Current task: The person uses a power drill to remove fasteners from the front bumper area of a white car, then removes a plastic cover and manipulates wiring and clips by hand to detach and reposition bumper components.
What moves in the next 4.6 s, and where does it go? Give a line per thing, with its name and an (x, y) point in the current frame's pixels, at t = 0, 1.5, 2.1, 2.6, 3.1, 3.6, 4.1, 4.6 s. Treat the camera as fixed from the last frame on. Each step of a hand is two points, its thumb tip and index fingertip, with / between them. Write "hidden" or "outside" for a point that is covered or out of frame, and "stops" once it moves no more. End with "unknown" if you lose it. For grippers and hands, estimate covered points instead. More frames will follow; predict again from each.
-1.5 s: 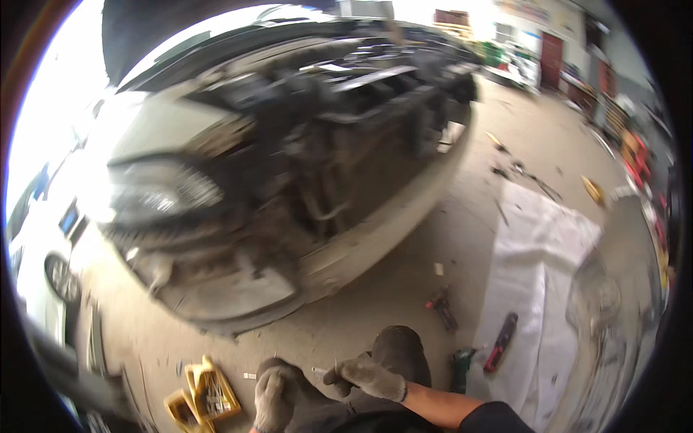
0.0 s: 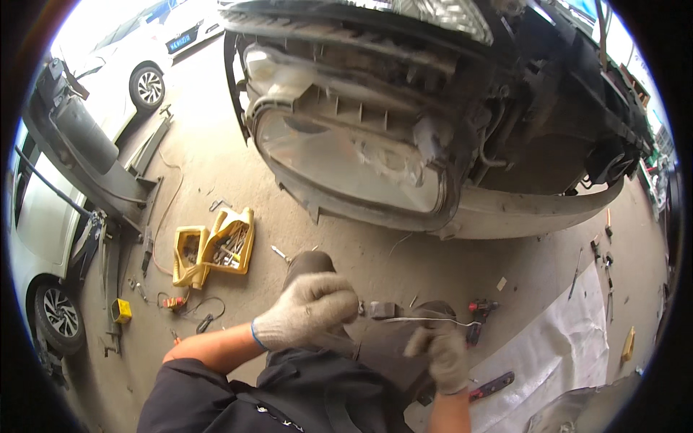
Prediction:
thin metal wire: (417, 319) (385, 266) (379, 310) (393, 290) (394, 297) (404, 293) (411, 284) (414, 298)
left hand: (351, 300)/(352, 310) (339, 295)/(340, 311) (346, 326)/(344, 338) (355, 315)/(365, 323) (358, 326)/(370, 327) (352, 309)/(368, 304) (371, 307)/(378, 327) (379, 335)/(386, 340)
right hand: (436, 337)/(419, 334) (487, 289)/(490, 281) (464, 290)/(453, 295) (383, 299)/(376, 309) (406, 291)/(390, 290) (433, 284)/(422, 271) (417, 288)/(404, 279) (429, 292)/(417, 283)

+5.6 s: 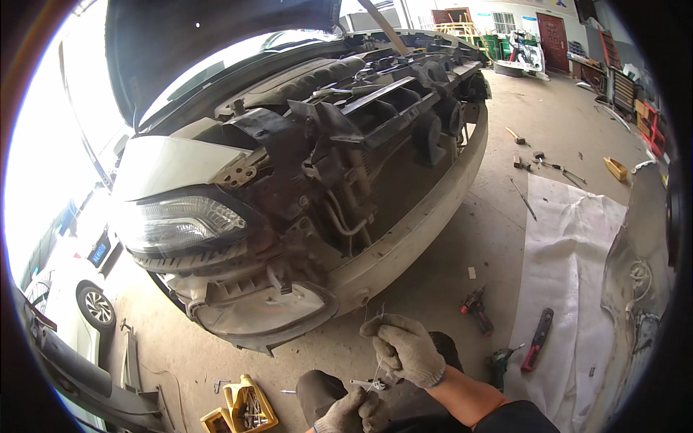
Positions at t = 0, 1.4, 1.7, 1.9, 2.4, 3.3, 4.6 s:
thin metal wire: (379, 357) (384, 354) (376, 379) hidden hidden hidden hidden
left hand: (357, 388)/(365, 412) (380, 386)/(381, 403) (366, 387)/(367, 386) (358, 385)/(354, 378) (309, 344)/(305, 344) (259, 341)/(266, 339) outside
right hand: (383, 330)/(367, 333) (414, 297)/(402, 292) (393, 350)/(379, 335) (363, 385)/(341, 361) (336, 359)/(323, 339) (300, 362)/(276, 330) (572, 302)/(570, 302)

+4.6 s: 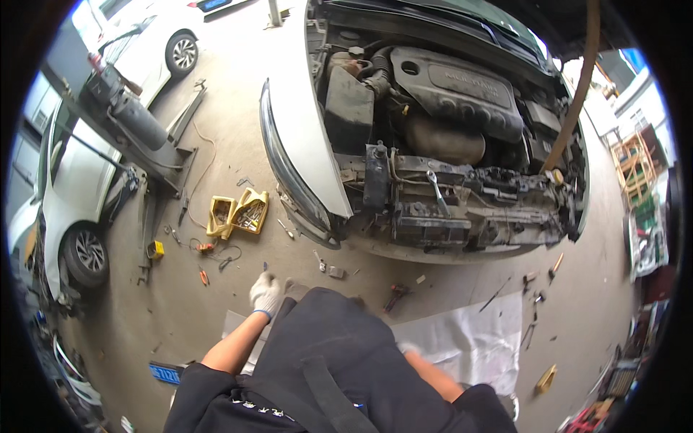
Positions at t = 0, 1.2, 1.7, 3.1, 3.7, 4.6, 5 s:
left hand: (274, 279)/(271, 277) (329, 224)/(334, 229) (331, 231)/(334, 234) (326, 236)/(330, 239) (327, 238)/(329, 242) (327, 235)/(321, 244) (319, 250)/(318, 255)
right hand: (396, 350)/(398, 349) (359, 234)/(355, 229) (348, 229)/(345, 222) (340, 227)/(336, 222) (346, 235)/(343, 230) (351, 232)/(348, 229) (342, 231)/(343, 230)

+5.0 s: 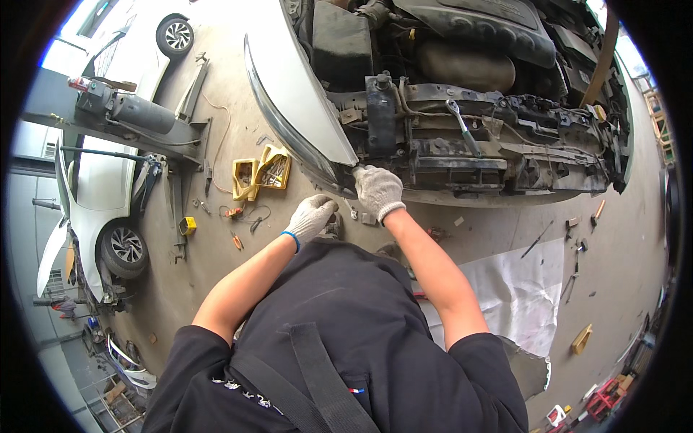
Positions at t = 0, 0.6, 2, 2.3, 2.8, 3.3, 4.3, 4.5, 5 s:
thin metal wire: hidden hidden (412, 229) (385, 232) (337, 237) hidden hidden hidden hidden
left hand: (334, 204)/(335, 209) (339, 198)/(342, 201) (346, 240)/(348, 237) (342, 258)/(340, 254) (329, 243)/(326, 242) (328, 213)/(329, 214) (319, 209)/(325, 216) (314, 215)/(322, 221) (305, 229)/(314, 232)
right hand: (359, 179)/(361, 179) (361, 178)/(361, 174) (363, 243)/(359, 232) (359, 257)/(352, 249) (351, 240)/(341, 232) (342, 189)/(342, 182) (342, 179)/(343, 177) (348, 175)/(347, 174) (351, 184)/(354, 181)

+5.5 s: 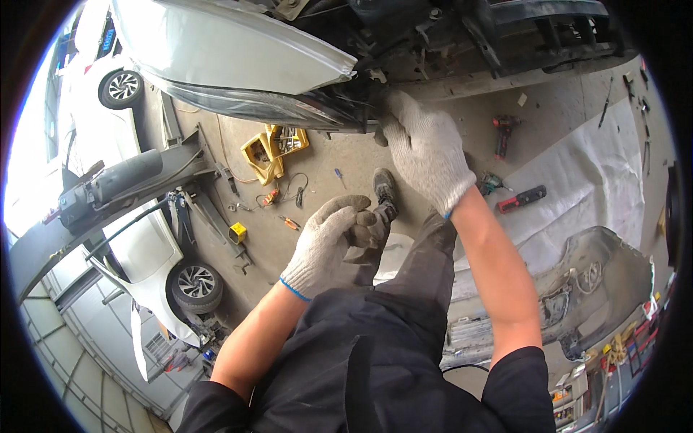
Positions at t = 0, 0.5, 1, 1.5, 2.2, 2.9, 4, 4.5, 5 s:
thin metal wire: hidden hidden hidden hidden hidden (388, 103) (385, 83) (388, 81) (393, 82)
left hand: (348, 209)/(363, 203) (361, 195)/(371, 184) (398, 174)/(403, 161) (406, 162)/(408, 157) (406, 131)/(414, 127) (406, 133)/(408, 119) (408, 107)/(408, 91) stops
right hand: (384, 121)/(384, 107) (367, 118)/(372, 111) (376, 132)/(381, 123) (372, 117)/(376, 115) (377, 120)/(386, 115) outside/(299, 23) (300, 1)/(304, 22) (295, 2)/(301, 26) outside/(308, 15)

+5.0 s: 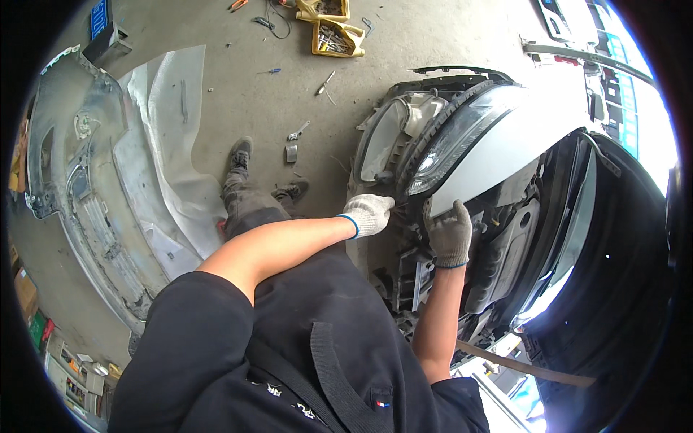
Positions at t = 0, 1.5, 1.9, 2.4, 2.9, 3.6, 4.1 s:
left hand: (387, 211)/(389, 207) (384, 223)/(382, 219) (379, 220)/(377, 217) (375, 220)/(377, 216) (392, 221)/(397, 226) (403, 220)/(405, 221) (393, 220)/(395, 219)
right hand: (458, 202)/(449, 193) (447, 211)/(445, 203) (444, 208)/(446, 199) (441, 210)/(447, 200) (448, 208)/(448, 199) (443, 208)/(447, 198) (440, 205)/(443, 196)

